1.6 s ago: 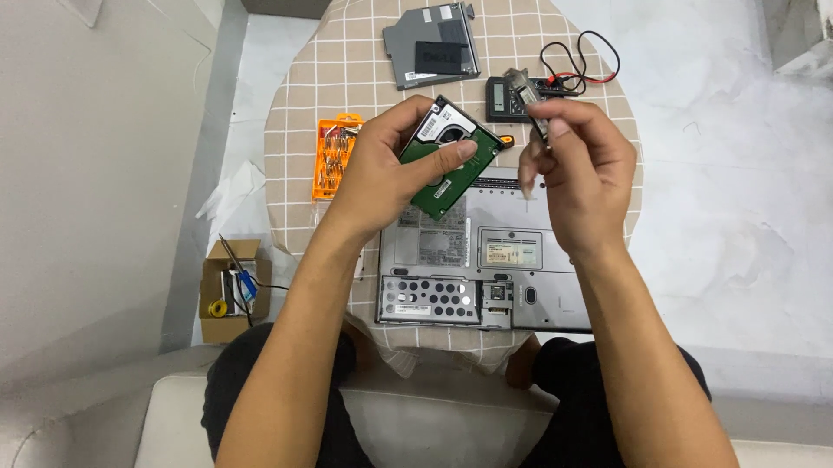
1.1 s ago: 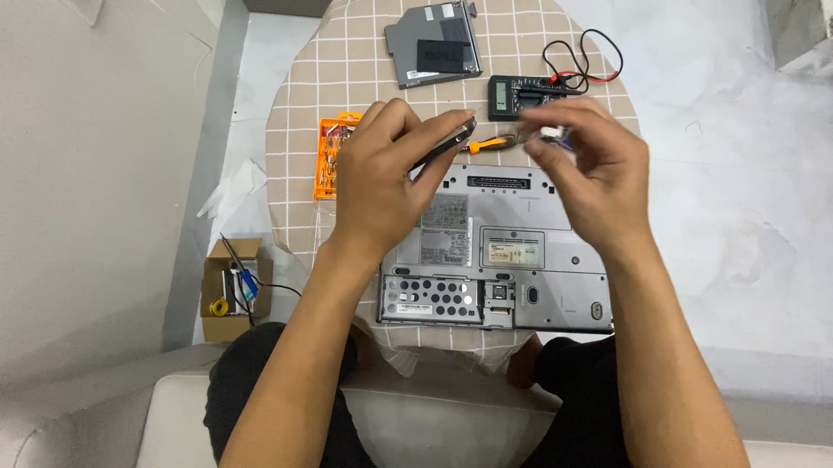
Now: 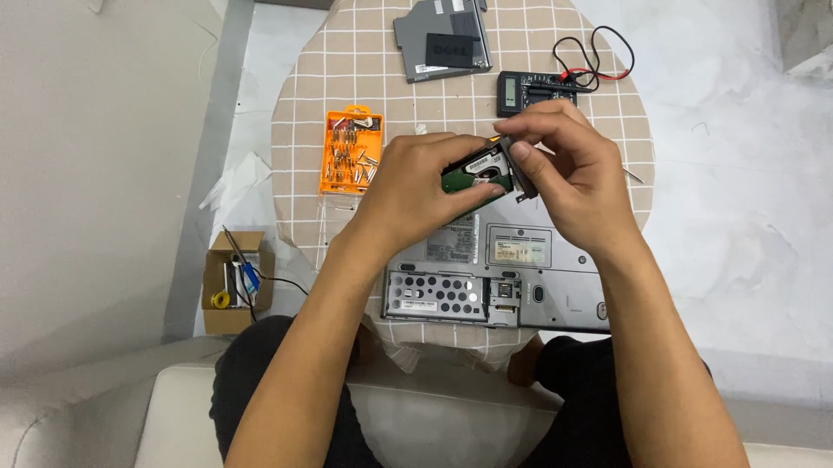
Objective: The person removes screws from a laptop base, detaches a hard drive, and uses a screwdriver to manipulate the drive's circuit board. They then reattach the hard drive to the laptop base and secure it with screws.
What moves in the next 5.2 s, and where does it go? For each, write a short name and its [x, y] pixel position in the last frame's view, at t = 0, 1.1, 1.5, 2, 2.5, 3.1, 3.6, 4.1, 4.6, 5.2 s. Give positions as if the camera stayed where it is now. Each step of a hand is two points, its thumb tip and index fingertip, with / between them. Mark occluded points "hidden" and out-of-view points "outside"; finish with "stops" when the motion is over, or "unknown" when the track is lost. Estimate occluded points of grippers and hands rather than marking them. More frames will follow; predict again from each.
hard drive with green circuit board: [474, 173] [478, 197] [486, 203] [491, 200] [483, 166] [476, 153] [471, 142] [511, 99] [480, 88] [467, 137]
gray hard drive bezel: [518, 169] [514, 155] [519, 158] [521, 155] [503, 112] [489, 112] [492, 112] [492, 126] [429, 134] [414, 139]
left hand: [495, 187]/[495, 151] [512, 170]/[510, 162] [520, 169]/[517, 169] [516, 168]/[508, 160] [469, 111]/[476, 124] [461, 106]/[466, 124] [459, 114]/[462, 121] [460, 112]/[480, 110] [441, 118]/[441, 97] [431, 127]/[434, 105]
right hand: [519, 143]/[503, 124] [528, 135]/[496, 122] [545, 120]/[494, 127] [559, 111]/[491, 121] [577, 112]/[523, 88] [525, 136]/[505, 135] [525, 131]/[506, 119] [519, 131]/[522, 122] [542, 118]/[552, 90] [508, 149]/[504, 147]

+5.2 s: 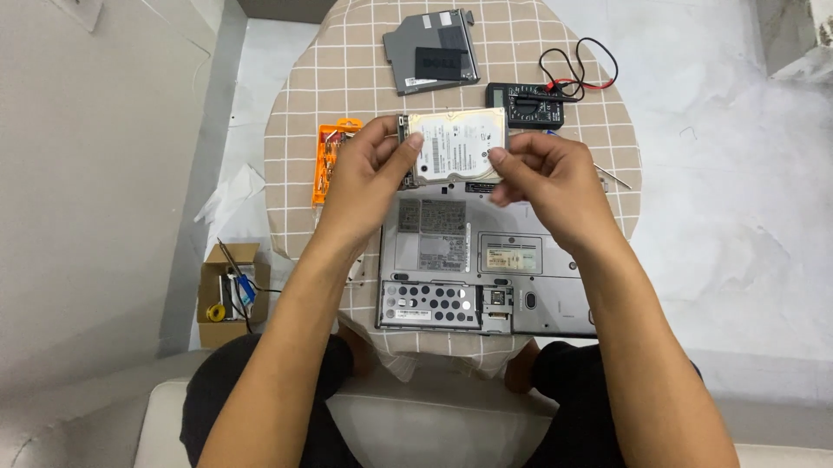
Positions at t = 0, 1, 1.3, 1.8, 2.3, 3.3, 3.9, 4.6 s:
hard drive with green circuit board: [456, 146] [396, 186] [392, 207] [320, 163] [326, 166] [273, 148] [247, 132] [248, 155]
gray hard drive bezel: [404, 148] [373, 143] [378, 164] [295, 118] [286, 120] hidden hidden [208, 111]
gray laptop: [492, 254] [492, 254] [492, 254] [492, 254] [495, 256] [511, 155] [670, 149] [537, 250]
left hand: [420, 137]/[423, 116] [383, 153]/[405, 118] [398, 178]/[405, 144] [277, 103]/[315, 130] [287, 118]/[308, 117] [207, 112]/[260, 107] [164, 92]/[224, 97] [166, 115]/[231, 90]
right hand: [495, 157]/[492, 155] [415, 229]/[392, 225] [405, 247]/[391, 252] [564, 255]/[595, 213] [573, 323]/[527, 266] [606, 193]/[592, 126] [764, 202]/[779, 160] [636, 315]/[615, 294]

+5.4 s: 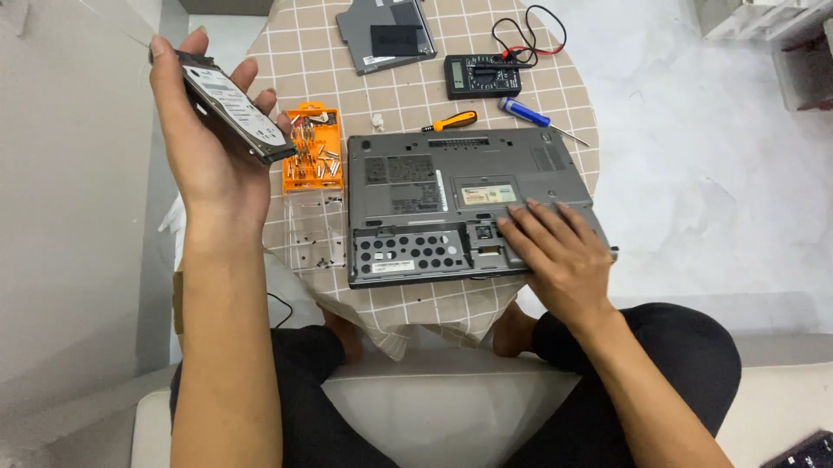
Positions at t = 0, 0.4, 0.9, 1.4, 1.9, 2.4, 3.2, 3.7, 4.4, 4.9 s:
hard drive with green circuit board: [234, 112] [261, 109] [334, 93] [379, 85] [378, 87] [373, 89] [216, 61] [203, 80] [292, 90] [267, 91]
gray hard drive bezel: [190, 60] [224, 56] [306, 46] [360, 42] [357, 41] [349, 42] hidden hidden [271, 30] hidden
left hand: [152, 48]/[207, 38] [197, 41]/[239, 40] [294, 31]/[321, 37] [353, 24]/[366, 44] [346, 25]/[366, 43] [340, 26]/[360, 43] [149, 4]/[192, 23] [126, 32]/[175, 35] [285, 31]/[290, 45] [233, 42]/[246, 51]
right hand: [536, 231]/[501, 218] [541, 265]/[493, 233] [527, 239]/[503, 223] [503, 107]/[485, 98] [516, 101]/[492, 90] [497, 104]/[481, 98] [339, 184]/[340, 179] [383, 144]/[371, 137] [510, 130]/[506, 119] [424, 138]/[418, 129]

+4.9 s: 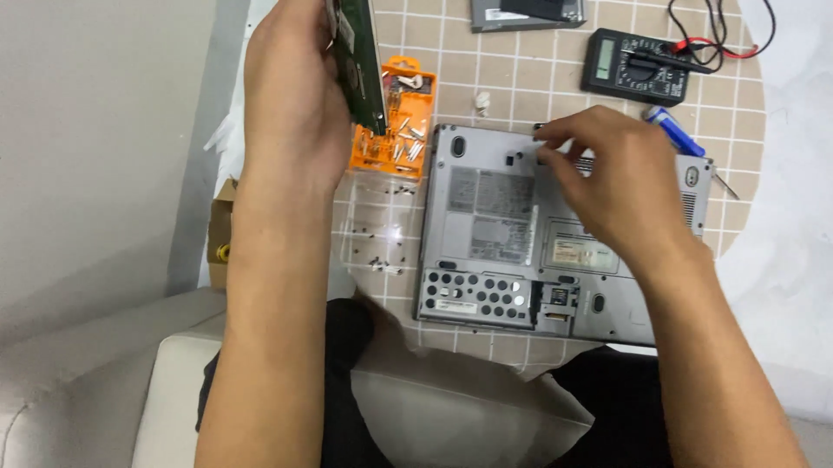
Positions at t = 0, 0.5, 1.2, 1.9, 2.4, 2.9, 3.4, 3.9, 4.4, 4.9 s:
hard drive with green circuit board: [359, 58] [363, 64] [366, 68] [401, 66] [395, 62] [334, 73] [320, 65] [341, 63] [336, 100] [349, 109]
gray hard drive bezel: hidden hidden hidden hidden hidden hidden hidden hidden outside [363, 7]
right hand: [543, 153]/[539, 138] [425, 208]/[419, 196] [405, 240]/[400, 233] [376, 247]/[369, 235] [368, 248]/[357, 227] [367, 226]/[362, 228] [358, 223]/[363, 230] [365, 220]/[371, 235] [384, 228]/[378, 240] [383, 225]/[375, 234]

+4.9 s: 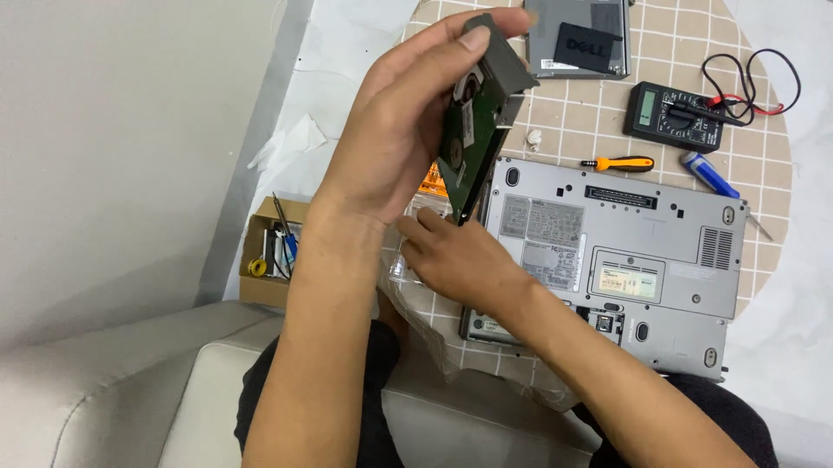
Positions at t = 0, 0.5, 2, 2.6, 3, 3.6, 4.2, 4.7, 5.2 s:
hard drive with green circuit board: [474, 133] [567, 171] [606, 220] [593, 217] [607, 195] [631, 177] [632, 172] [431, 106] [417, 128]
gray hard drive bezel: [502, 55] [607, 112] [642, 189] [636, 176] [642, 145] [660, 116] [664, 112] hidden hidden
left hand: [478, 42]/[523, 24] [576, 85]/[608, 97] [614, 124]/[606, 169] [614, 127]/[616, 162] [601, 105]/[627, 104] [633, 97]/[632, 71] [632, 92]/[629, 66] [396, 19]/[392, 14] [391, 48]/[378, 51]
right hand: [436, 243]/[428, 252] [546, 211]/[624, 91] [631, 192]/[613, 177] [647, 189]/[622, 157] [655, 165]/[631, 145] [681, 145]/[661, 118] [694, 144]/[676, 98] [485, 235]/[480, 229] [445, 272]/[460, 268]

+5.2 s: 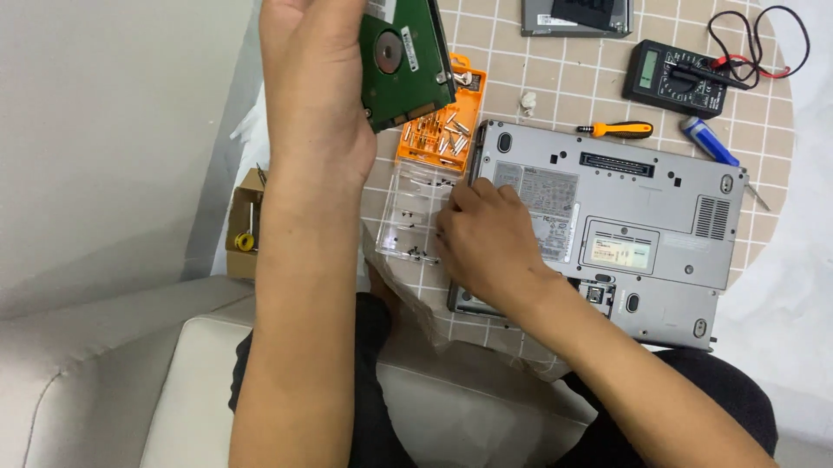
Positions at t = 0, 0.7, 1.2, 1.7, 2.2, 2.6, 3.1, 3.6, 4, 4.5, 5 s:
hard drive with green circuit board: [401, 55] [518, 152] [583, 210] [594, 214] [655, 244] stops
gray hard drive bezel: hidden [570, 83] [614, 193] [626, 199] [683, 215] [763, 238] stops
blue-handled screwdriver: [720, 153] [720, 153] [720, 153] [709, 149] outside outside [685, 54] outside outside outside outside
left hand: outside [585, 123]/[554, 79] [588, 235]/[605, 189] [601, 237]/[618, 190] outside/[796, 168] [814, 146]/[815, 134] [744, 130]/[715, 124] [758, 242]/[745, 224] [755, 166]/[739, 137] [762, 136]/[742, 111] [745, 112]/[723, 99]
right hand: [437, 238]/[452, 233] [607, 167]/[612, 162] [786, 177]/[774, 175] [736, 190]/[740, 183] outside [819, 124]/[822, 129] [784, 127]/[778, 121] outside/[783, 111] outside outside outside

